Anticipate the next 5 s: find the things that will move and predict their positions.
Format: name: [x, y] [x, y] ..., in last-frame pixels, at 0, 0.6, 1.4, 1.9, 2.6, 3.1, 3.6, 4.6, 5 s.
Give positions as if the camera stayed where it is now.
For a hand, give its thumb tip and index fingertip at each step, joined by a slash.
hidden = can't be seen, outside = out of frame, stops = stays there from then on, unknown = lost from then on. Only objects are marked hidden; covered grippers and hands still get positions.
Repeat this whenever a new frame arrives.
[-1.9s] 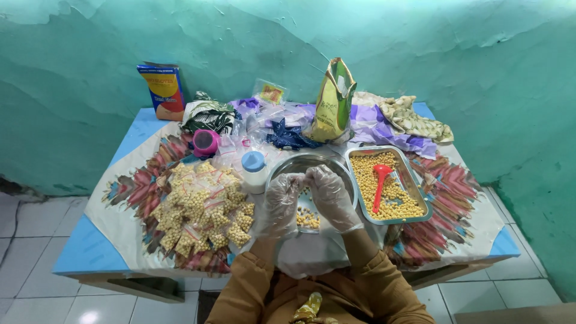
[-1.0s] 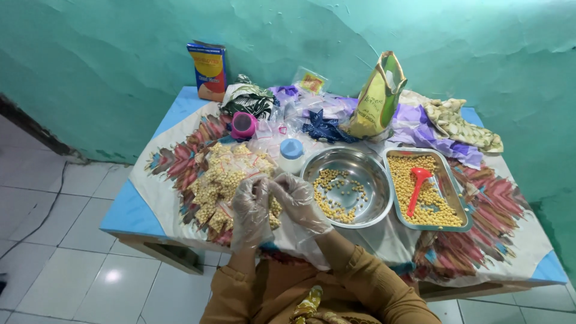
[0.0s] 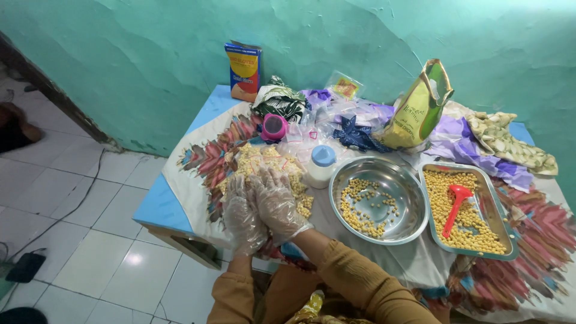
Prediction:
small clear zip bag of yellow snack balls: hidden hidden hidden hidden hidden [369, 126] [384, 148] [377, 173] [380, 177]
left hand: [250, 193]/[238, 177] [246, 193]/[235, 176] [364, 166]/[367, 150] [367, 138]/[366, 133] [364, 132]/[360, 134] [366, 117]/[362, 126] [396, 152]/[391, 137] [382, 184]/[383, 168] [370, 179]/[377, 174]
right hand: [251, 194]/[252, 177] [270, 187]/[268, 167] [356, 169]/[357, 148] [387, 146]/[382, 138] [370, 138]/[375, 127] [373, 131]/[375, 119] [379, 153]/[381, 132] [383, 177]/[381, 158] [389, 173]/[388, 157]

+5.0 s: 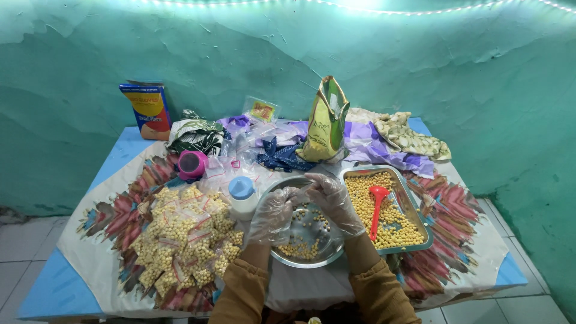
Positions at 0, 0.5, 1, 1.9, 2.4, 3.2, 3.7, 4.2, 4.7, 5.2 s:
left hand: [294, 198]/[301, 192] [306, 210]/[304, 184] [309, 199]/[305, 180] [309, 199]/[303, 185] [312, 201]/[306, 185] [302, 193]/[308, 191] [301, 195]/[303, 192] [298, 198]/[297, 197] [298, 196]/[296, 184] [297, 206]/[290, 190]
right hand: [309, 190]/[305, 174] [306, 192]/[301, 177] [306, 189]/[300, 177] [330, 183]/[323, 162] [303, 194]/[300, 192] [301, 199]/[300, 178] [298, 199]/[297, 180] [296, 204]/[297, 197] [297, 200]/[297, 195] [295, 200]/[293, 194]

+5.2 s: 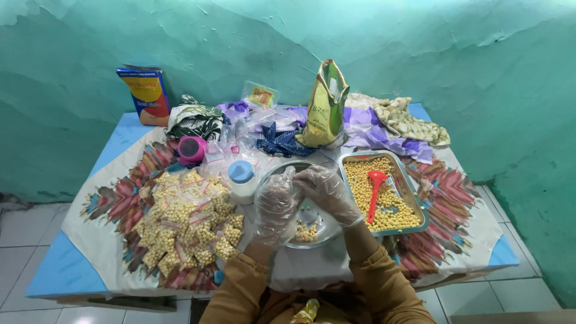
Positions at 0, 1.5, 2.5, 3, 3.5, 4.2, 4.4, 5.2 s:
small clear zip bag of yellow snack balls: [291, 183] [280, 198] [289, 197] [279, 198] [279, 199] [289, 196] [287, 198] [281, 198]
left hand: [297, 191]/[290, 175] [299, 193]/[286, 187] [304, 198]/[296, 190] [297, 190]/[287, 187] [296, 193]/[288, 189] [307, 199]/[301, 190] [306, 207]/[301, 192] [300, 194]/[292, 186]
right hand: [294, 184]/[292, 179] [302, 233]/[302, 221] [300, 193]/[295, 188] [302, 238]/[300, 223] [296, 229]/[299, 224] [294, 199]/[287, 189] [294, 197]/[290, 190] [301, 218]/[299, 204]

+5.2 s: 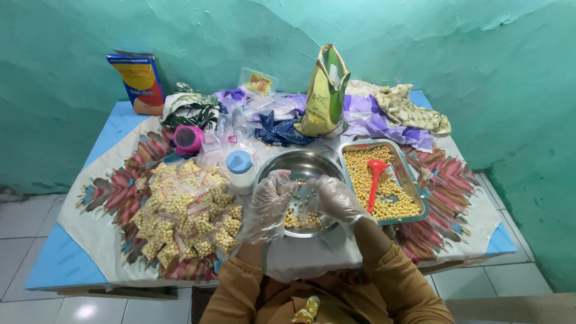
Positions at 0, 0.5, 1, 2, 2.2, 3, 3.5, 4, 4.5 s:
right hand: [300, 207]/[299, 193] [278, 227]/[280, 207] [294, 221]/[289, 216] [286, 179]/[278, 168] [296, 175]/[289, 169] [292, 219]/[292, 217] [300, 187]/[297, 183] [290, 175]/[282, 169] [304, 191]/[298, 184]

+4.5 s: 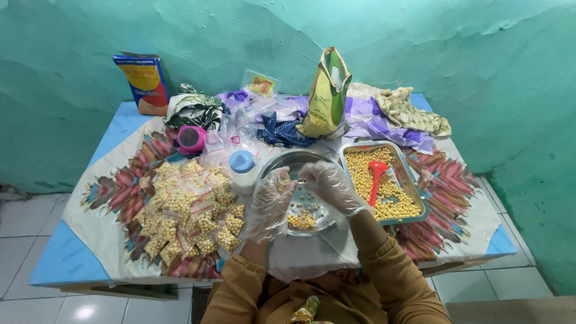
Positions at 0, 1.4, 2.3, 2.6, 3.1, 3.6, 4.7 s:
left hand: [296, 180]/[289, 170] [296, 178]/[287, 168] [301, 183]/[297, 176] [302, 178]/[296, 180] [291, 174]/[284, 173] [295, 174]/[287, 175] [299, 184]/[293, 180]
right hand: [305, 192]/[299, 184] [297, 222]/[300, 213] [292, 186]/[284, 178] [303, 179]/[297, 174] [295, 217]/[297, 211] [293, 223]/[294, 214] [293, 174]/[286, 169]

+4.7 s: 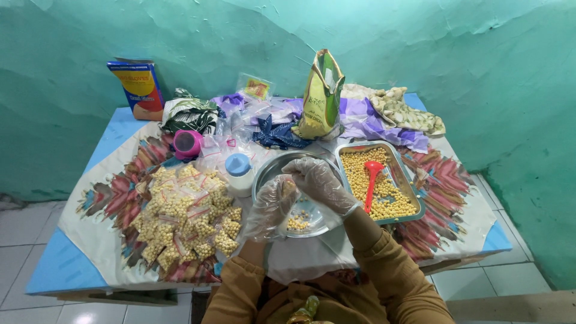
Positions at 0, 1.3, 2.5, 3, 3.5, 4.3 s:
small clear zip bag of yellow snack balls: [288, 188] [288, 187] [283, 189] [254, 197] [218, 211] [221, 216]
left hand: [296, 186]/[291, 182] [314, 185]/[305, 177] [298, 179]/[300, 179] [256, 192]/[255, 193] [217, 204]/[213, 202] [217, 211]/[218, 198]
right hand: [289, 176]/[282, 171] [296, 182]/[297, 180] [286, 185]/[289, 181] [258, 188]/[264, 184] [228, 217]/[229, 209] [232, 216]/[223, 210]

